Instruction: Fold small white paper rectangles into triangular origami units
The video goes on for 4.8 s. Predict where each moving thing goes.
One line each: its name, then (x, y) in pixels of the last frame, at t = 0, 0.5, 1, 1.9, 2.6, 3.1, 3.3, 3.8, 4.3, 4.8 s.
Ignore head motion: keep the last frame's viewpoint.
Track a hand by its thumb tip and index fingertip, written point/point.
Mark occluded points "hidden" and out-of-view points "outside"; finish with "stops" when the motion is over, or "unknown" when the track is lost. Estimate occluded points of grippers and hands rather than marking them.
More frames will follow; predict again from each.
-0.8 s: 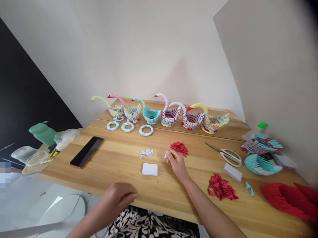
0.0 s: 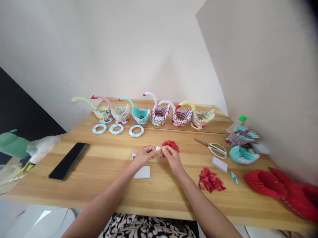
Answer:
left hand: (158, 151)/(154, 157) (154, 152)/(154, 155) (154, 150)/(154, 156) (155, 150)/(154, 151) (155, 154)/(157, 151) (157, 153)/(159, 151) (157, 152)/(159, 151) (157, 152)/(156, 155) stops
right hand: (164, 148)/(161, 152) (161, 150)/(160, 155) (160, 151)/(159, 151) stops

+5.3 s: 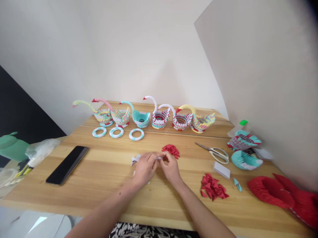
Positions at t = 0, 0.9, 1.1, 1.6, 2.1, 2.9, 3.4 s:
left hand: (156, 160)/(161, 156) (154, 158)/(155, 151) (153, 159)/(156, 153) (154, 158)/(156, 150) (155, 160)/(157, 151) (156, 160)/(161, 153) (154, 157)/(155, 146)
right hand: (159, 158)/(159, 158) (157, 158)/(156, 156) (157, 158)/(156, 156) (159, 159)/(155, 158) (159, 157)/(158, 160) (159, 156)/(159, 156) (163, 155)/(162, 147)

